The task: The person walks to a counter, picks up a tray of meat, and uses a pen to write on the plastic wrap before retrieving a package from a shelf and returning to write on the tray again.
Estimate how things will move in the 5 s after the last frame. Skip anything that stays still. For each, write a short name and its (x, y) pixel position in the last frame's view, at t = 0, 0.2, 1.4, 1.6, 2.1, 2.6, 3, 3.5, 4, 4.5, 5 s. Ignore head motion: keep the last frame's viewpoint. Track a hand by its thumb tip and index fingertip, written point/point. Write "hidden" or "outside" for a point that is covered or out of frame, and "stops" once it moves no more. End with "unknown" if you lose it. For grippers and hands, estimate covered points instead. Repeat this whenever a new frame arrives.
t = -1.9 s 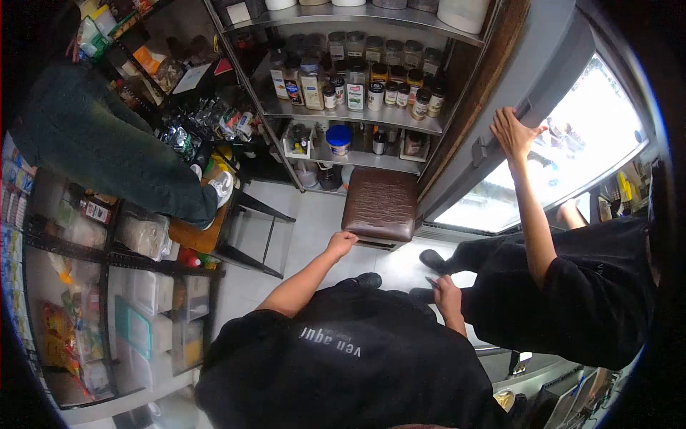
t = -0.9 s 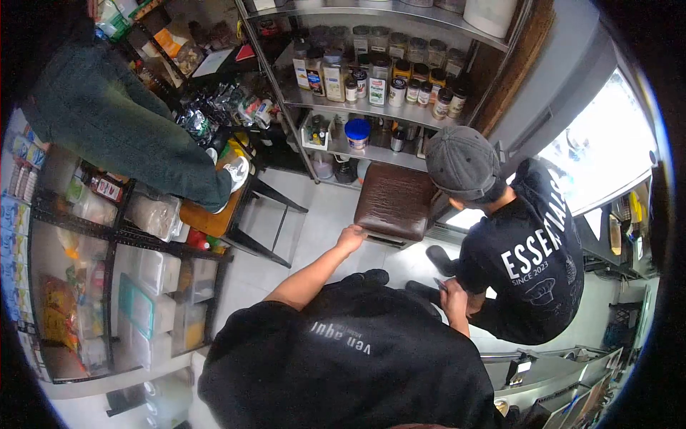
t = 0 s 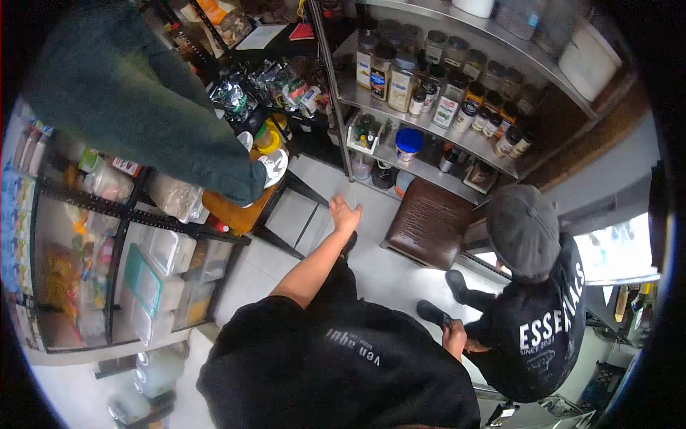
black marker pen: (447, 325) (437, 308) (429, 253) (423, 233) (418, 224) (426, 254) (433, 298) hidden hidden hidden hidden
black and orange seasoning packet: hidden hidden hidden (245, 94) (244, 107) (256, 106) (329, 124) (352, 154) (280, 126) (242, 108) (240, 110)
left hand: (361, 204)/(337, 189) (342, 157)/(319, 151) (247, 85)/(243, 85) (245, 87)/(241, 89) (223, 102)/(227, 105) (228, 103)/(235, 104) (292, 98)/(303, 99) (321, 118)/(331, 120) (249, 115)/(258, 110) (222, 103)/(226, 108) (222, 102)/(222, 102)
right hand: (447, 323)/(449, 322) (438, 308)/(440, 307) (420, 255)/(430, 254) (411, 241)/(423, 237) (413, 224)/(421, 228) (423, 252)/(429, 254) (432, 296)/(438, 297) (435, 322)/(439, 323) (408, 250)/(413, 245) (425, 228)/(419, 224) (431, 224)/(423, 221)

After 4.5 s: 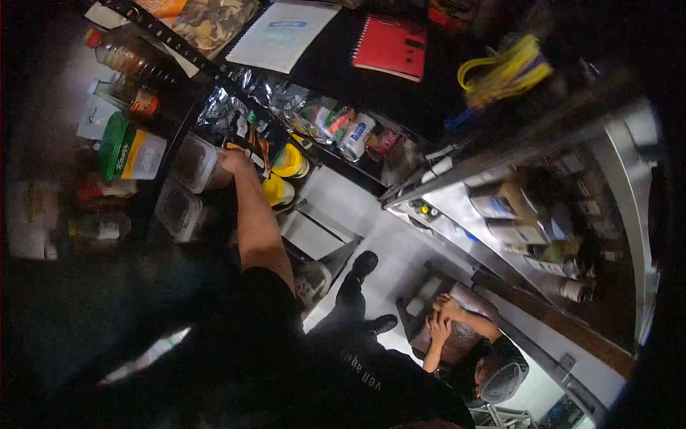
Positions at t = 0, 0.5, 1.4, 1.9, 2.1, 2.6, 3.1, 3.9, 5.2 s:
black marker pen: hidden hidden hidden (448, 365) (442, 369) (421, 392) (416, 420) (427, 406) (426, 390)
black and orange seasoning packet: (249, 139) (246, 131) (251, 123) (265, 108) (265, 108) hidden hidden hidden hidden
left hand: (218, 145)/(224, 144) (218, 126)/(218, 122) (256, 130)/(255, 131) (269, 113)/(271, 109) (264, 140)/(260, 136) (337, 193)/(325, 186) (427, 336)/(441, 324) (387, 324)/(397, 314) (393, 338)/(412, 316)
right hand: (451, 315)/(446, 311) (457, 319)/(451, 315) (454, 316)/(449, 312) (448, 367)/(450, 365) (437, 371)/(440, 372) (421, 390)/(419, 395) (416, 420)/(408, 417) (425, 406)/(418, 404) (424, 392)/(423, 390)

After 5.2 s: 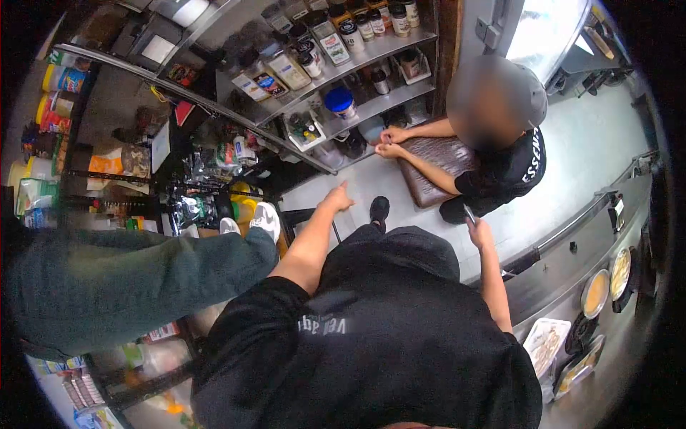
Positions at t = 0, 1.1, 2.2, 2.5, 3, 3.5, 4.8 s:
black marker pen: (469, 216) (493, 185) (441, 144) hidden hidden hidden (384, 125)
left hand: (354, 200)/(345, 174) (361, 201)/(364, 166) (339, 135)/(329, 126) (278, 49)/(261, 40) (278, 51)/(267, 42) (282, 48)/(270, 41) (390, 104)/(397, 78)
right hand: (467, 218)/(470, 220) (487, 178)/(521, 156) (426, 154)/(417, 150) (255, 133)/(293, 160) (202, 50)/(166, 74) (306, 34)/(279, 23) (391, 130)/(378, 64)

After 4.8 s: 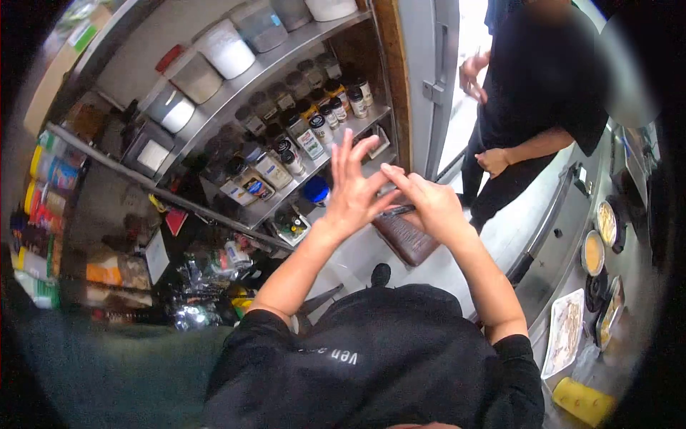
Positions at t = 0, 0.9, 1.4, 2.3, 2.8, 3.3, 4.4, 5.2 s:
black marker pen: (397, 210) (298, 188) (416, 83) (454, 248) (463, 293) (460, 278) (458, 329) (479, 304)
left hand: (392, 191)/(396, 169) (312, 135)/(298, 102) (205, 119)/(158, 108) (295, 135)/(294, 122) (298, 94)/(295, 86) (314, 101)/(313, 96) (330, 287)/(332, 275) (319, 246)/(315, 217)
right hand: (399, 212)/(385, 164) (330, 166)/(231, 104) (398, 91)/(399, 4) (462, 253)/(454, 242) (470, 298)/(467, 289) (465, 284)/(463, 276) (461, 332)/(462, 331) (475, 302)/(481, 290)

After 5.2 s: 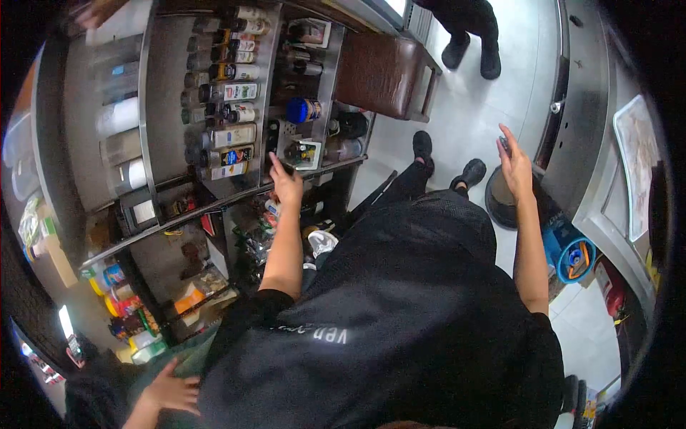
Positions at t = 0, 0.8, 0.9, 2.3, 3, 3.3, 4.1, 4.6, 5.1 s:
black marker pen: (505, 146) (527, 168) (553, 169) hidden (647, 151) (648, 165) hidden hidden hidden
left hand: (298, 170)/(271, 151) (364, 130)/(366, 115) (386, 109)/(387, 96) unknown
right hand: (498, 144)/(499, 125) (519, 153)/(515, 148) (548, 149)/(546, 147) unknown

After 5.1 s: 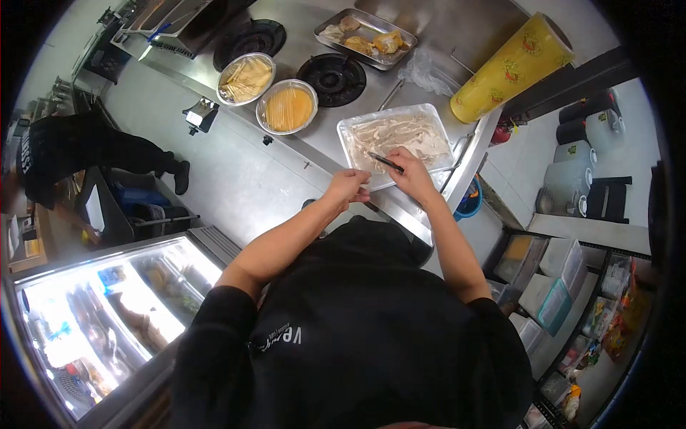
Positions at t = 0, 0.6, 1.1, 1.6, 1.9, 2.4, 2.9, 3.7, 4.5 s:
black marker pen: (386, 162) (371, 173) (376, 173) (381, 172) (385, 158) (394, 154) stops
left hand: (369, 171)/(368, 175) (360, 178)/(360, 179) (361, 181)/(362, 183) (373, 173)/(370, 176) (369, 169)/(368, 171) (368, 194)/(362, 185) (367, 190)/(363, 184) (362, 185)/(362, 180) (368, 179)/(371, 173)
right hand: (390, 169)/(386, 159) (382, 186)/(381, 177) (383, 174)/(383, 164) (386, 179)/(383, 166) (384, 164)/(385, 158) (388, 156)/(394, 160) (389, 158)/(393, 157) (390, 167)/(389, 164) (396, 160)/(391, 154)

